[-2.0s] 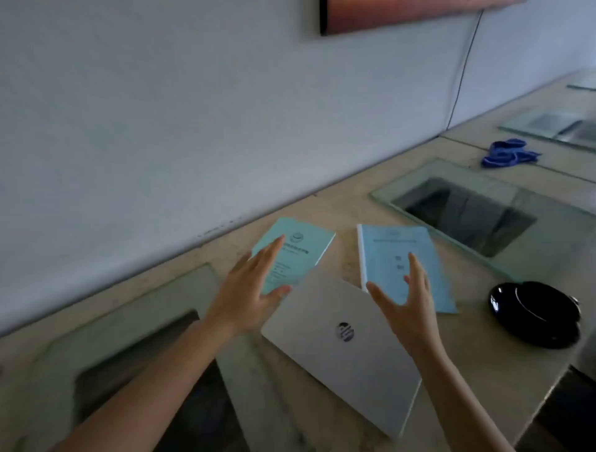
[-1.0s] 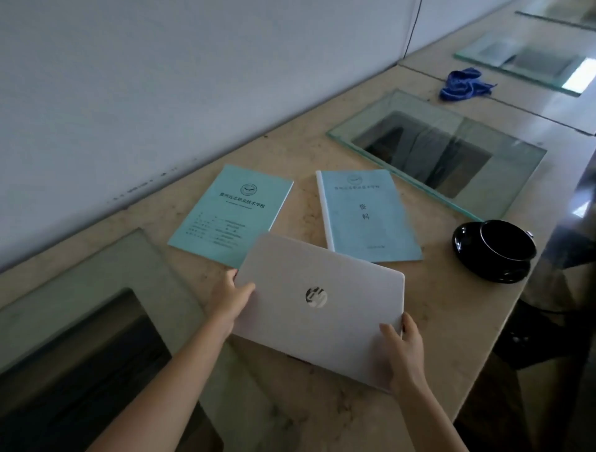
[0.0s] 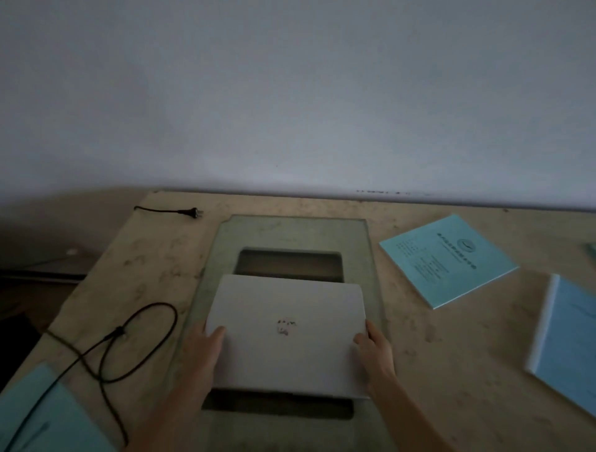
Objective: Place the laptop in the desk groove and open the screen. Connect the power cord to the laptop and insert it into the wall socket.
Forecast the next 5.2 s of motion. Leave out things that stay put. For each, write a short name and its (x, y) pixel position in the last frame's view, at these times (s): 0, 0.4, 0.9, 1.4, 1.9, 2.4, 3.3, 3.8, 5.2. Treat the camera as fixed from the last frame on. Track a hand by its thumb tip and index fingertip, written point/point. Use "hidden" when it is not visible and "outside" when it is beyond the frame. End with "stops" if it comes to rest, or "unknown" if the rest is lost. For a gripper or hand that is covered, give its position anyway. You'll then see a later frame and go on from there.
silver HP laptop: (289, 334) (285, 336) (279, 341) (279, 339) (277, 336) (275, 335) (274, 342) (275, 309) (281, 296)
left hand: (222, 328)/(209, 324) (221, 334)/(207, 328) (215, 339)/(208, 346) (230, 365)/(197, 337) (219, 394)/(190, 345) (212, 390)/(191, 346) (206, 377)/(193, 335) (208, 377)/(198, 318) (181, 374)/(177, 344)
right hand: (357, 337)/(353, 327) (351, 338)/(357, 320) (337, 342)/(356, 324) (306, 371)/(332, 320) (288, 399)/(280, 347) (291, 398)/(280, 357) (293, 344)/(281, 331) (298, 227)/(295, 224) (184, 286)/(177, 276)

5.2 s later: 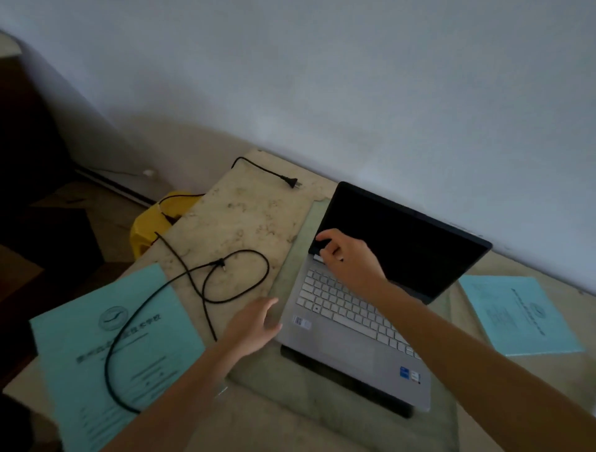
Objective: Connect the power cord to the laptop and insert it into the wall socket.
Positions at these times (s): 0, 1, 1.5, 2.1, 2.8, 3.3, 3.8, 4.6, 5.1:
black power cord with adapter: (204, 298) (202, 293) (208, 296) (218, 290) (245, 287) (240, 293) (238, 286) (242, 285) (243, 283)
left hand: (283, 321)/(277, 293) (167, 298)/(167, 278) (342, 292)/(345, 276) (418, 341)/(415, 311) (413, 355)/(412, 302) (409, 357)/(412, 303) (409, 361)/(413, 303) (410, 360)/(414, 303) (417, 362)/(414, 302)
right hand: (322, 249)/(315, 238) (222, 263)/(224, 272) (370, 361)/(370, 350) (449, 334)/(443, 326) (443, 321)/(449, 319) (463, 310)/(459, 307) (447, 321)/(442, 314) (436, 323)/(438, 320) (434, 324)/(437, 323)

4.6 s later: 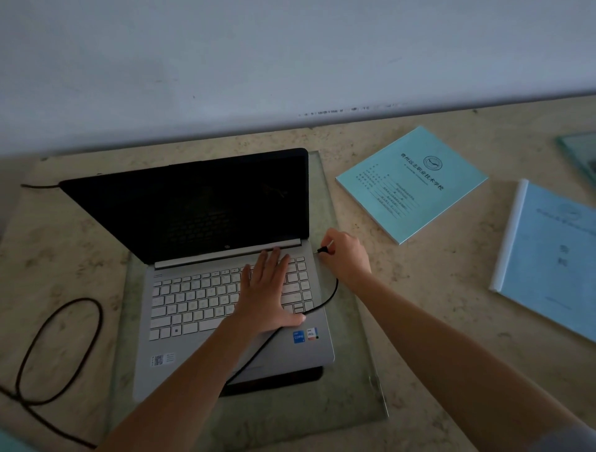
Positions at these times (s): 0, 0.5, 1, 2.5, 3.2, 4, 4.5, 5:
black power cord with adapter: (21, 400) (18, 399) (21, 400) (22, 401) (27, 399) (46, 402) stops
left hand: (305, 316)/(287, 250) (311, 315)/(287, 249) (310, 314)/(287, 249) (310, 314)/(287, 250) (298, 304)/(278, 252) outside outside outside
right hand: (325, 252)/(325, 248) (323, 254)/(326, 252) (320, 248)/(323, 246) (318, 252)/(316, 247) (307, 266)/(313, 238) outside outside outside

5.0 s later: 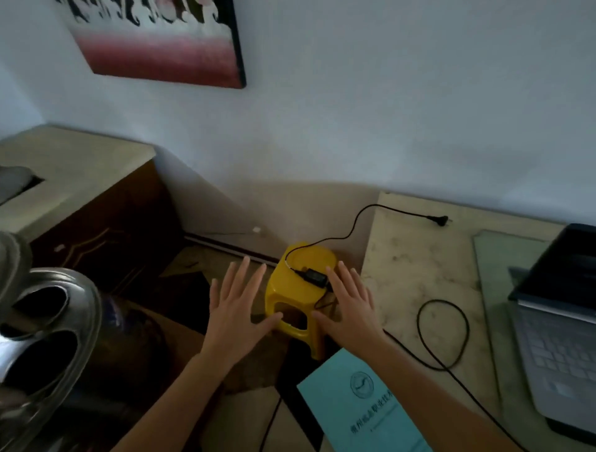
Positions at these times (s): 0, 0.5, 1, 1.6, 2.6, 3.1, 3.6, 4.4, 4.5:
black power cord with adapter: (445, 368) (445, 368) (445, 368) (470, 364) (271, 201) (240, 215) (245, 243) (258, 261) (256, 261)
left hand: (283, 310)/(261, 261) (297, 250)/(298, 207) (380, 229)/(394, 202) (435, 227)/(437, 220) (272, 159)/(270, 161) (221, 183)/(218, 181) (232, 217)/(229, 215) (250, 236)/(249, 235) (248, 235)/(247, 234)
right hand: (311, 310)/(329, 265) (341, 268)/(372, 243) (406, 257)/(448, 245) (416, 251)/(452, 244) (292, 171)/(308, 153) (258, 171)/(265, 156) (268, 207)/(259, 191) (272, 236)/(268, 220) (268, 236)/(266, 221)

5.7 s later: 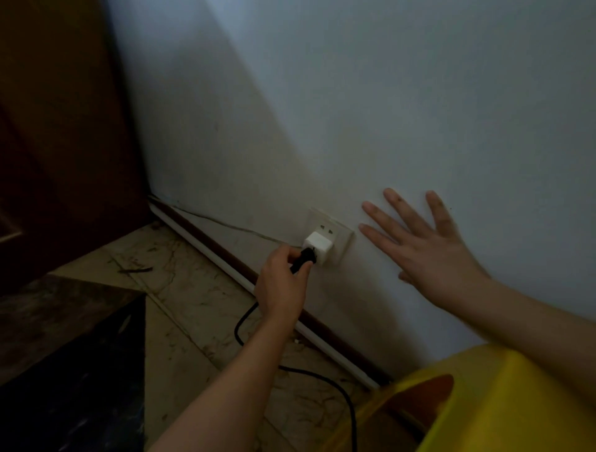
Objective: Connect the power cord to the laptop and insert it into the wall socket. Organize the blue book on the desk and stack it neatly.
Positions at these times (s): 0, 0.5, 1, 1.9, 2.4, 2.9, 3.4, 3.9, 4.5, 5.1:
left hand: (310, 260)/(301, 258) (310, 259)/(302, 257) (309, 248)/(298, 249) (484, 38)/outside unknown
right hand: (410, 271)/(370, 217) (420, 263)/(374, 220) (415, 260)/(371, 218) (465, 171)/(453, 49) unknown

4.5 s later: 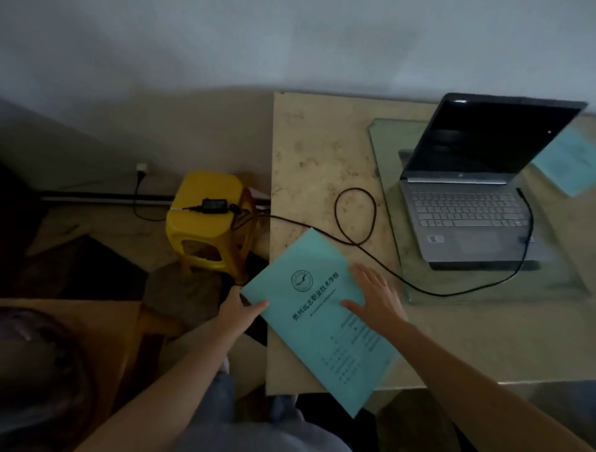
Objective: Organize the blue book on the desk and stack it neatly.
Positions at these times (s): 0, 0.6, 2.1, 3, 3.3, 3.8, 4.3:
teal booklet: (324, 317) (311, 324) (517, 413) (584, 325) (558, 294) (532, 296) (532, 296)
left hand: (268, 299)/(252, 293) (284, 291)/(286, 290) (587, 386)/(554, 373) outside outside outside/(588, 187) (550, 152)/(531, 147)
right hand: (341, 300)/(353, 265) (326, 310)/(358, 287) outside outside outside outside outside

